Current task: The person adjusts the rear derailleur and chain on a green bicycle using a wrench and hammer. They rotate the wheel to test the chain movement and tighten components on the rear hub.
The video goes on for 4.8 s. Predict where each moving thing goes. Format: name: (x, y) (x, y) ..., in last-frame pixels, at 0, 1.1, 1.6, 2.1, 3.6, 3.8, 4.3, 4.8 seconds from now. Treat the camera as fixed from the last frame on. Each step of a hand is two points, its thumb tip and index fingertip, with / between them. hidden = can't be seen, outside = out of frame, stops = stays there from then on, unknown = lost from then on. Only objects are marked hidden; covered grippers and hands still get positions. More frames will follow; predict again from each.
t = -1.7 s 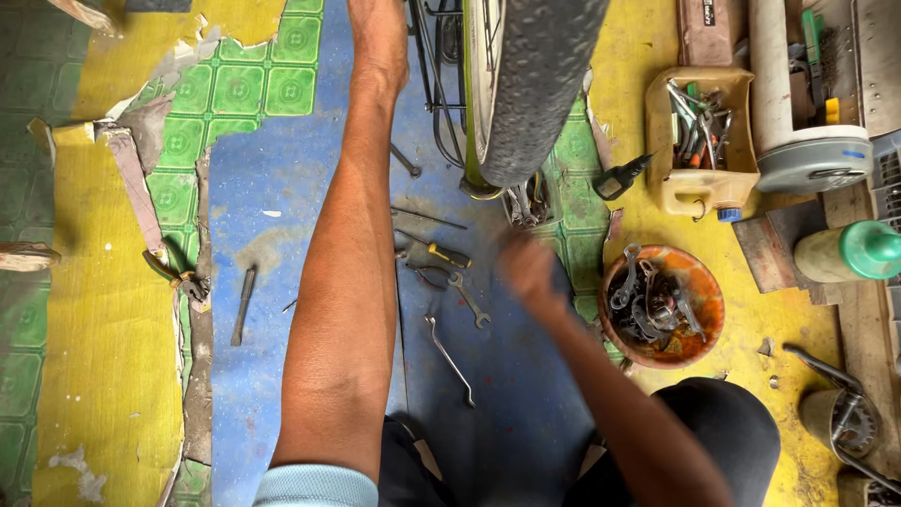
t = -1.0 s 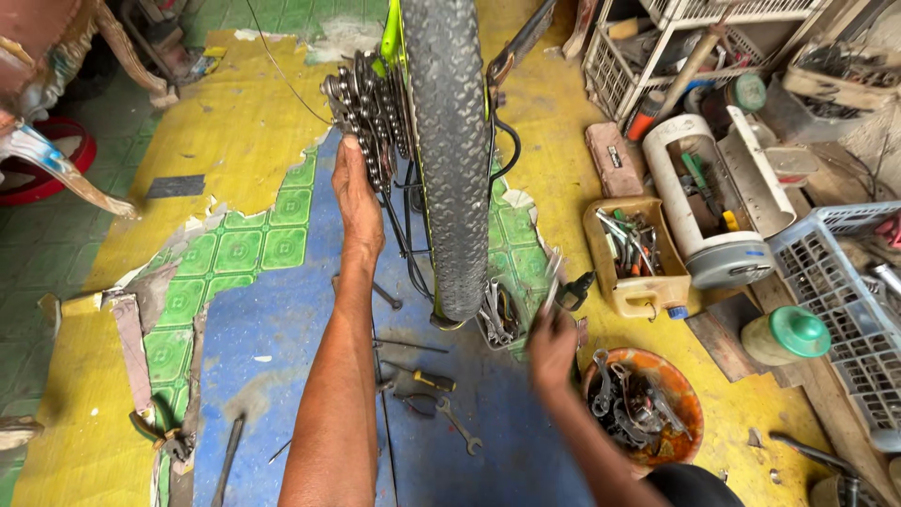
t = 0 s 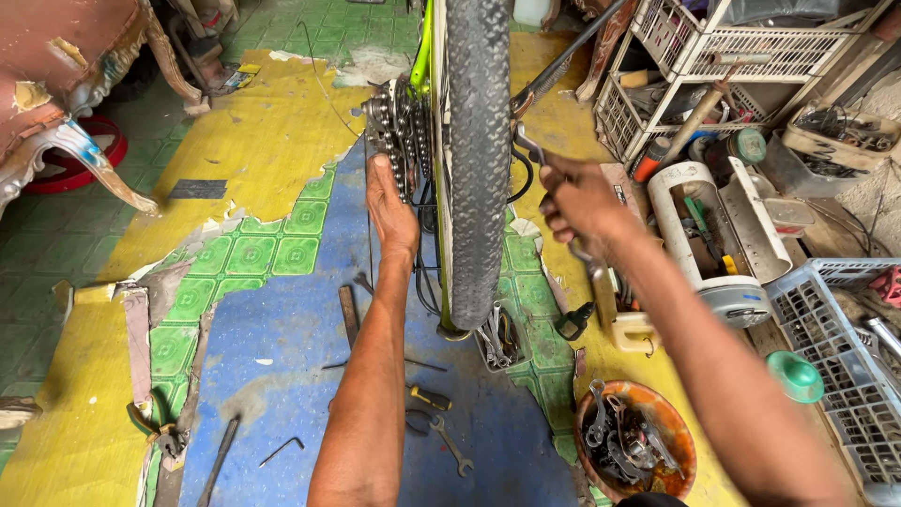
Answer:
silver offset ring wrench: (555, 194) (558, 194) (556, 173) (538, 170) (565, 187) (558, 197) (563, 202) (571, 195)
lime green bicycle: (462, 148) (462, 148) (462, 148) (468, 127) (465, 124) (468, 126) (469, 121) (466, 117)
left hand: (378, 159)/(386, 153) (378, 159)/(384, 152) (470, 189)/(444, 172) (501, 213)/(467, 172) (496, 233)/(462, 182) stops
right hand: (544, 180)/(541, 160) (545, 182)/(537, 162) (553, 183)/(549, 161) (533, 176)/(539, 147) (546, 171)/(533, 171) (542, 170)/(536, 163) (546, 239)/(562, 182) (561, 183)/(554, 162)

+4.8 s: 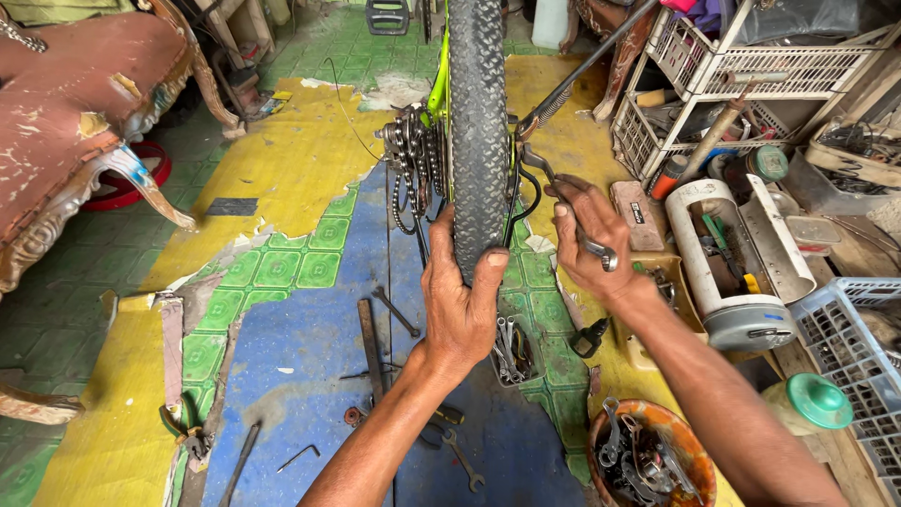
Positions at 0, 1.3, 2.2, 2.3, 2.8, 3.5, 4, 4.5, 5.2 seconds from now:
silver offset ring wrench: (569, 211) (586, 193) (580, 117) (593, 129) (570, 210) (576, 100) (591, 177) (560, 226) (545, 225)
left hand: (497, 249)/(465, 202) (497, 248)/(465, 203) (494, 229)/(465, 191) (496, 208)/(475, 185) (494, 243)/(464, 201) (488, 244)/(459, 200) (485, 247)/(457, 206) (484, 245)/(456, 204) (490, 246)/(463, 206)
right hand: (562, 201)/(555, 181) (589, 181)/(576, 184) (575, 67)/(572, 130) (586, 86)/(573, 140) (573, 203)/(554, 195) (568, 51)/(570, 112) (597, 148)/(573, 174) (572, 222)/(548, 201) (547, 241)/(530, 223)

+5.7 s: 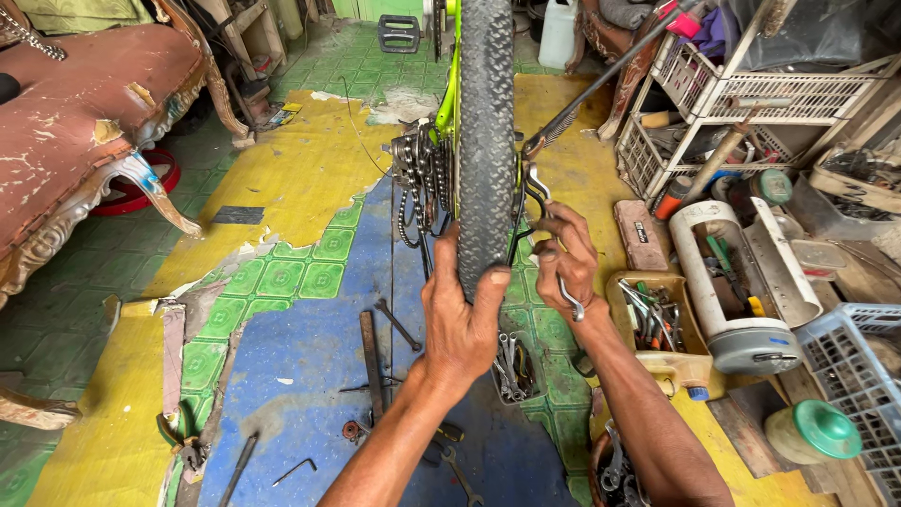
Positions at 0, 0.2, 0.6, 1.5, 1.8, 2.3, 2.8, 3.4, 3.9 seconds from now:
silver offset ring wrench: (555, 246) (556, 247) (591, 118) (587, 219) (571, 240) (557, 167) (593, 126) (588, 201) (571, 235)
left hand: (500, 265)/(471, 222) (499, 268)/(471, 223) (497, 268)/(469, 223) (492, 255)/(464, 212) (494, 251)/(469, 208) (495, 246)/(472, 210) (496, 236)/(475, 203) (489, 247)/(465, 201) (490, 273)/(461, 225)
right hand: (541, 241)/(541, 247) (554, 223)/(540, 242) (573, 67)/(570, 123) (586, 188)/(569, 216) (552, 219)/(554, 236) (592, 112)/(579, 165) (589, 70)/(574, 126) (582, 166)/(576, 209) (550, 214)/(559, 235)

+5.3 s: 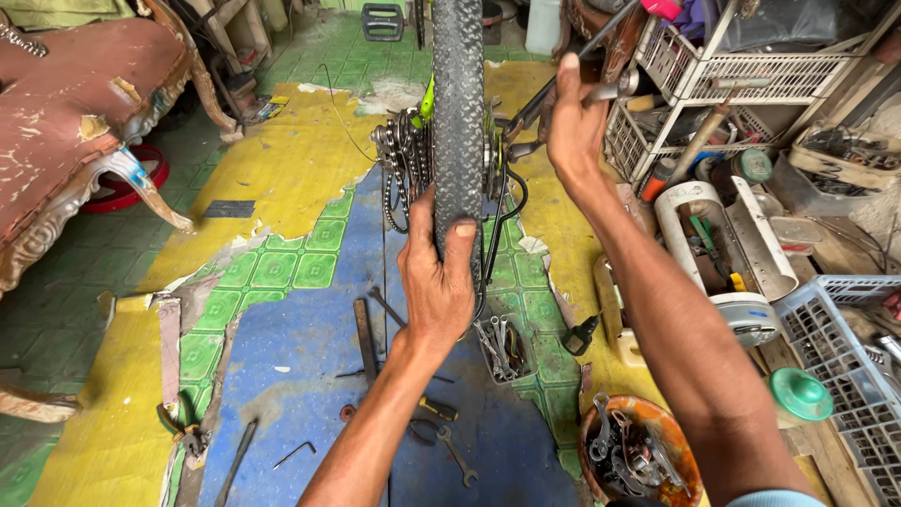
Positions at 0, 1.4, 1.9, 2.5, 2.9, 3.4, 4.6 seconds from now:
silver offset ring wrench: (574, 113) (565, 171) (559, 95) (593, 155) (566, 202) (548, 212) (625, 198)
lime green bicycle: (453, 144) (457, 147) (453, 145) (471, 154) (458, 142) stops
left hand: (462, 221)/(442, 185) (462, 231)/(444, 202) (470, 246)/(451, 211) (454, 225)/(444, 202) (462, 239)/(445, 210) (468, 243)/(446, 208) (466, 246)/(450, 212)
right hand: (569, 67)/(555, 121) (547, 125)/(546, 176) (552, 46)/(551, 81) (579, 112)/(567, 166) (555, 170)/(545, 197) (546, 168)/(536, 211) (660, 126)/(637, 137)

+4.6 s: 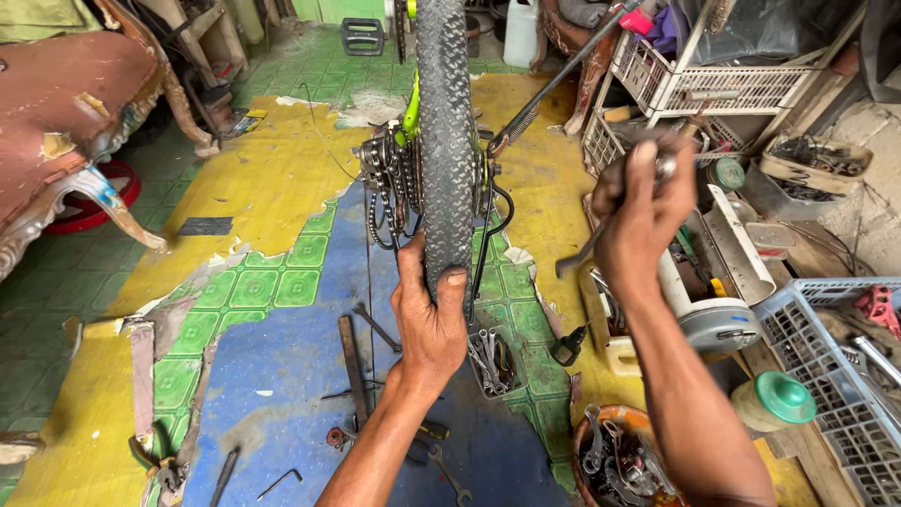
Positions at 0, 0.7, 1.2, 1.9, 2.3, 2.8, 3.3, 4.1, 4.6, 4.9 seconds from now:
silver offset ring wrench: (615, 218) (571, 181) (563, 177) (549, 145) (559, 119) (510, 418) (459, 454) stops
lime green bicycle: (443, 158) (439, 155) (437, 151) (433, 157) (441, 168) (449, 176) (491, 159) (395, 66) outside (368, 8)
left hand: (456, 268)/(438, 232) (458, 267)/(435, 230) (460, 268)/(439, 228) (455, 270)/(435, 229) (457, 257)/(437, 226) (444, 237)/(433, 220) (438, 250)/(433, 238) (167, 389)/(193, 381) outside outside
right hand: (646, 146)/(623, 156) (645, 155)/(598, 181) (640, 159)/(600, 180) (615, 75)/(588, 115) (634, 29)/(598, 87) (510, 329)/(504, 362) (491, 339)/(490, 327) (458, 99)/(476, 93) (426, 45)/(467, 27) (437, 71)/(483, 58)

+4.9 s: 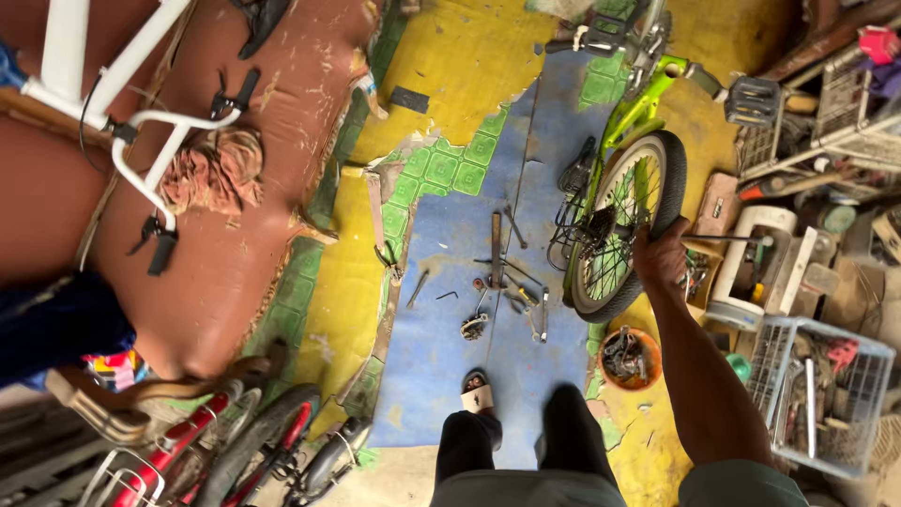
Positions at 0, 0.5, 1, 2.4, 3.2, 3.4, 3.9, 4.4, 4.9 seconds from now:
lime green bicycle: (626, 158) (641, 117) (654, 93) (689, 70) (698, 80) (706, 74) (691, 87) (645, 123) (625, 130)
left hand: (364, 438)/(361, 446) (364, 309)/(357, 318) (389, 120)/(377, 129) (535, 82)/(534, 82) (572, 135)/(577, 134) (584, 147)/(597, 139) (614, 161)/(628, 144) (631, 147)/(655, 128) (635, 153)/(655, 143)
right hand: (644, 229)/(670, 226) (639, 229)/(675, 224) (626, 261)/(659, 257) (645, 221)/(669, 225) (650, 218)/(675, 223) (651, 217)/(681, 222) (645, 211)/(677, 221) (640, 218)/(659, 249) (634, 215)/(665, 230)

